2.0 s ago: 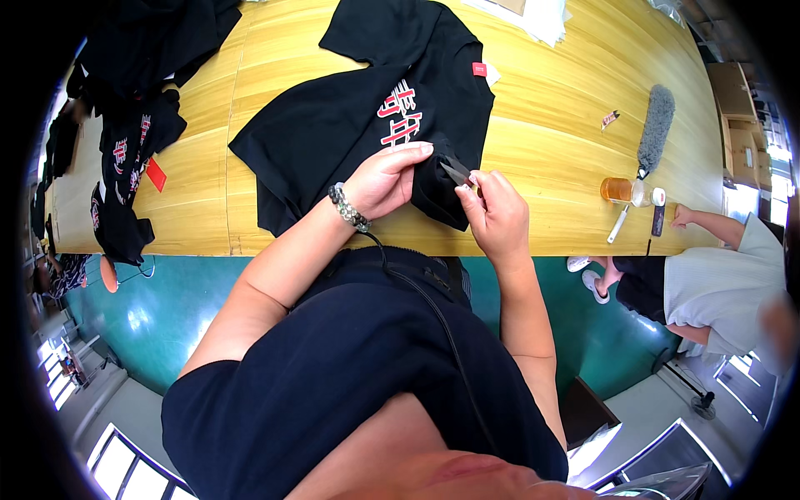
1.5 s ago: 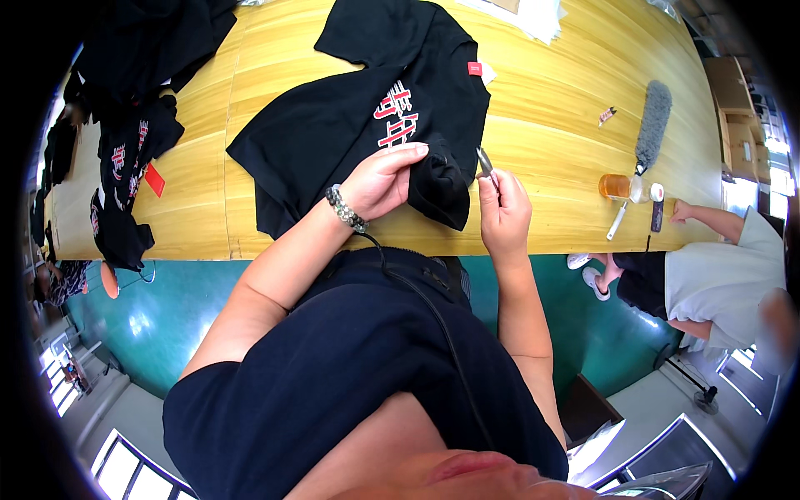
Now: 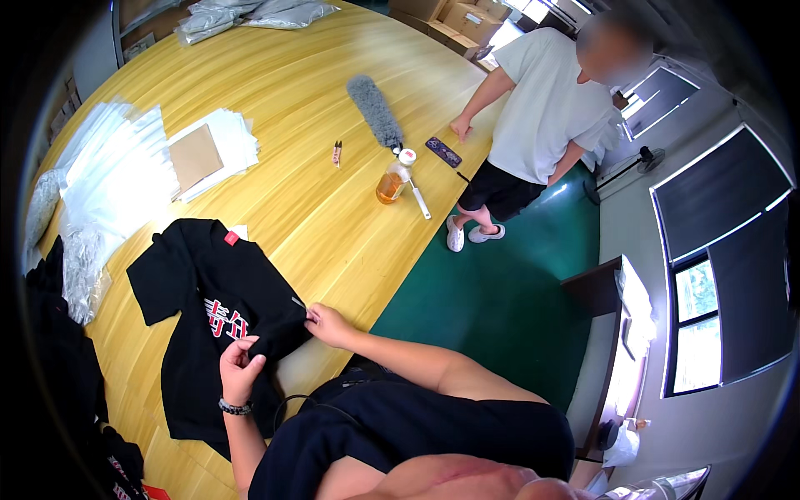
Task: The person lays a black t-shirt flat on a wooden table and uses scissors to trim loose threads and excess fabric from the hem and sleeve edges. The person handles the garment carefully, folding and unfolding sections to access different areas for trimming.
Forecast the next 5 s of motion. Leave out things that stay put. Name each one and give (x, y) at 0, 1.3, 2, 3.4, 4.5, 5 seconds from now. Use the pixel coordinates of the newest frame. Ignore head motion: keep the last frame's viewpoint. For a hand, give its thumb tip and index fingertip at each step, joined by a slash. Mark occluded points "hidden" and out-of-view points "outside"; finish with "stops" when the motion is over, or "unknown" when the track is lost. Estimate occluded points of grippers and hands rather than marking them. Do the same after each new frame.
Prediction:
black t-shirt with red and white characters: (215, 322) (228, 325) (234, 333) (226, 323) (217, 345) (213, 350)
small thread snips: (302, 307) (280, 318) (276, 364) (290, 333) (315, 364) (312, 355)
left hand: (262, 357)/(256, 349) (248, 415)/(237, 401) (203, 443)/(186, 428) (193, 423)/(183, 415) (177, 449)/(173, 446) (188, 459)/(183, 457)
right hand: (304, 321)/(308, 315) (292, 321)/(287, 312) (277, 373)/(282, 366) (291, 343)/(292, 332) (318, 368)/(321, 365) (313, 359)/(315, 352)

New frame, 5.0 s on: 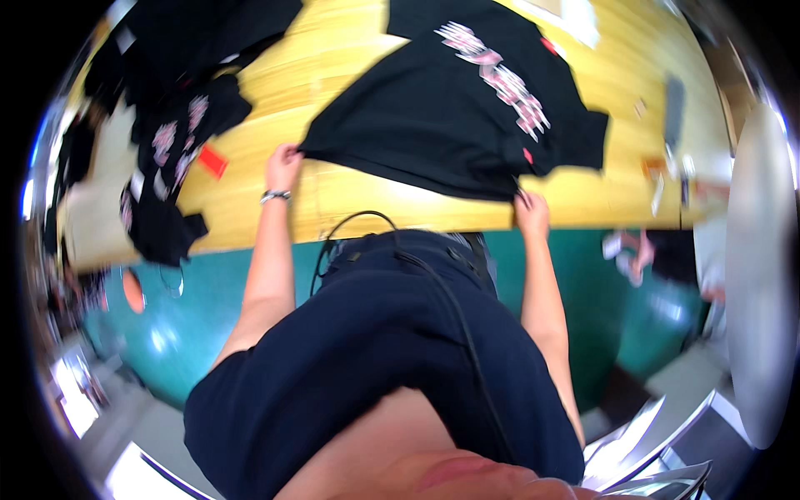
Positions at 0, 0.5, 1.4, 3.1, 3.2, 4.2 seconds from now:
black t-shirt with red and white characters: (462, 106) (457, 96) (501, 94) (537, 92) (540, 90) (543, 85)
small thread snips: (520, 194) (579, 184) (624, 192) (648, 174) (648, 173) (627, 179)
left hand: (302, 154)/(298, 149) (298, 147)/(295, 141) (316, 80)/(328, 80) (608, 162)/(611, 151) (609, 161)/(611, 151) (616, 158)/(616, 145)
right hand: (519, 197)/(523, 195) (570, 183)/(567, 185) (617, 191)/(615, 194) (619, 171)/(625, 157) (618, 170)/(623, 157) (632, 194)/(615, 198)

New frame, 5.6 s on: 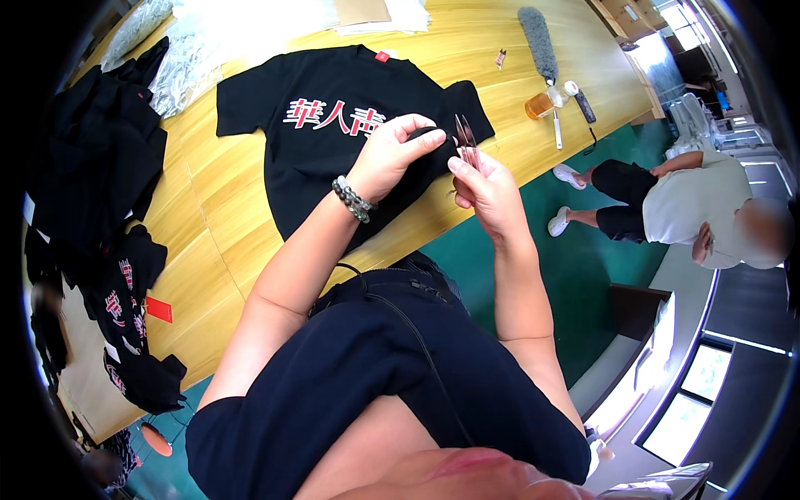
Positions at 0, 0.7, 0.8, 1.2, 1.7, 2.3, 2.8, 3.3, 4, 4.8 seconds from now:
black t-shirt with red and white characters: (340, 135) (342, 136) (340, 137) (351, 140) (358, 154) stops
small thread snips: (466, 142) (476, 151) (503, 145) (462, 148) (498, 171) (464, 227) (409, 199) (378, 225) (339, 235) (304, 233)
left hand: (436, 135)/(441, 133) (432, 142)/(437, 141) (432, 141)/(436, 141) (436, 169)/(434, 160) (292, 210)/(295, 199) (285, 263)/(279, 261) (283, 259)/(280, 262) (284, 234)/(287, 233) (288, 252)/(290, 253) (296, 261)/(300, 252)
right hand: (456, 157)/(452, 158) (453, 157)/(458, 155) (476, 154)/(475, 157) (451, 166)/(446, 166) (477, 177)/(482, 180) (460, 234)/(456, 249) (401, 211)/(399, 213) (371, 234)/(382, 245) (333, 248)/(342, 251) (310, 247)/(301, 232)

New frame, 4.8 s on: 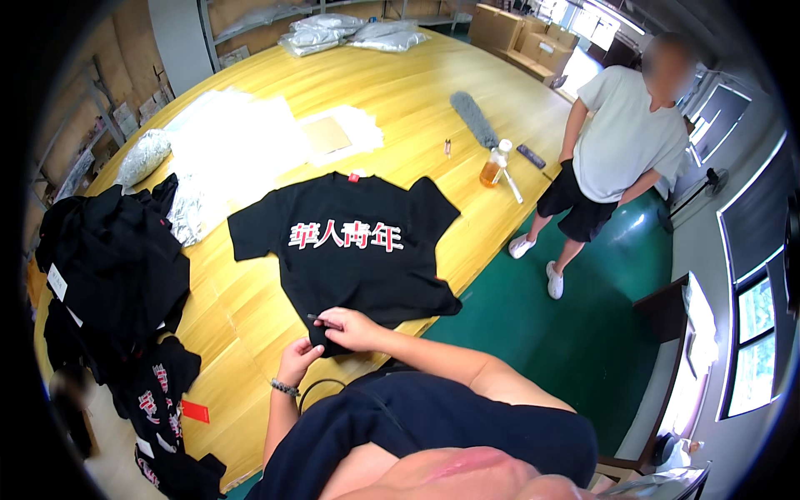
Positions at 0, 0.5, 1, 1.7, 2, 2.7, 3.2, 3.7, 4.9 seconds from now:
black t-shirt with red and white characters: (350, 256) (350, 252) (352, 253) (351, 252) (353, 253) (357, 253) (320, 236) (315, 235) (348, 268)
small thread snips: (324, 321) (316, 324) (324, 326) (330, 318) (338, 315) (343, 315) (358, 229) (363, 228) (436, 286)
left hand: (321, 348)/(324, 341) (322, 349)/(323, 340) (327, 352)/(327, 343) (338, 344)/(336, 340) (339, 343)/(339, 340) (325, 325)/(329, 322) (313, 238)/(323, 232) (322, 234)/(332, 228) (235, 354)/(234, 345)
right hand: (331, 332)/(321, 322) (322, 328)/(310, 324) (333, 338)/(330, 333) (340, 331)/(336, 326) (346, 327)/(340, 320) (337, 329)/(339, 326) (347, 240)/(342, 238) (347, 242)/(348, 239) (434, 299)/(434, 294)

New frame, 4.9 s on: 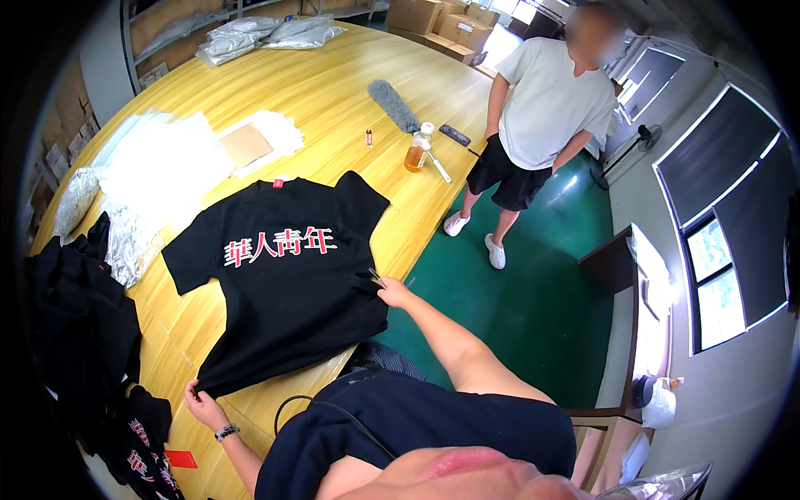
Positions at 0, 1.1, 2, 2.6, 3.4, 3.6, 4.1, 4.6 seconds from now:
black t-shirt with red and white characters: (288, 278) (272, 284) (256, 293) (264, 298) (263, 307) (264, 304) (257, 290) (262, 266)
small thread snips: (378, 279) (372, 280) (326, 284) (335, 212) (335, 217) (309, 201) (273, 193) (295, 171)
left hand: (200, 391)/(196, 381) (192, 404)/(194, 398) (194, 401)/(185, 399) (294, 407)/(293, 403) (357, 296)/(353, 288) (358, 296)/(352, 288) (267, 224)/(255, 210) (282, 198)/(279, 198)
right hand: (378, 292)/(377, 287) (358, 284)/(361, 293) (324, 295)/(322, 299) (335, 221)/(340, 216) (331, 226)/(335, 228) (303, 209)/(304, 209) (268, 206)/(270, 207) (287, 188)/(284, 187)

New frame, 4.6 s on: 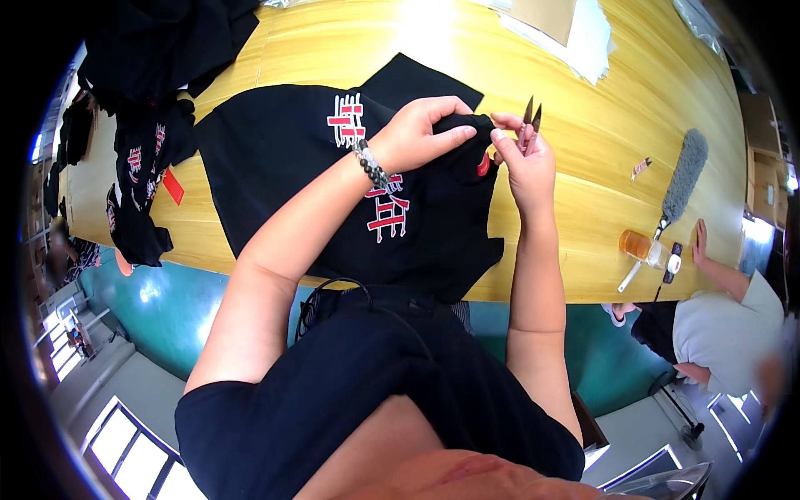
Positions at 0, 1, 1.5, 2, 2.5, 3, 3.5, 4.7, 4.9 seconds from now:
black t-shirt with red and white characters: (350, 181) (317, 234) (313, 235) (306, 237) (309, 229) (308, 230) (306, 229) (307, 221) (305, 221)
small thread snips: (530, 125) (507, 195) (488, 200) (510, 201) (511, 198) (495, 190) (492, 192) (442, 224) (417, 224)
left hand: (471, 134)/(469, 125) (449, 213)/(449, 192) (438, 223)/(438, 199) (431, 218)/(431, 195) (430, 209)/(428, 189) (427, 207)/(424, 185) (427, 211)/(426, 187) (411, 168)/(418, 164) (407, 167)/(415, 164)
right hand: (494, 130)/(494, 118) (478, 198)/(480, 204) (462, 209)/(469, 212) (475, 201)/(473, 203) (476, 200)/(472, 205) (463, 195)/(464, 204) (453, 199)/(456, 207) (460, 213)/(424, 231) (434, 214)/(405, 247)

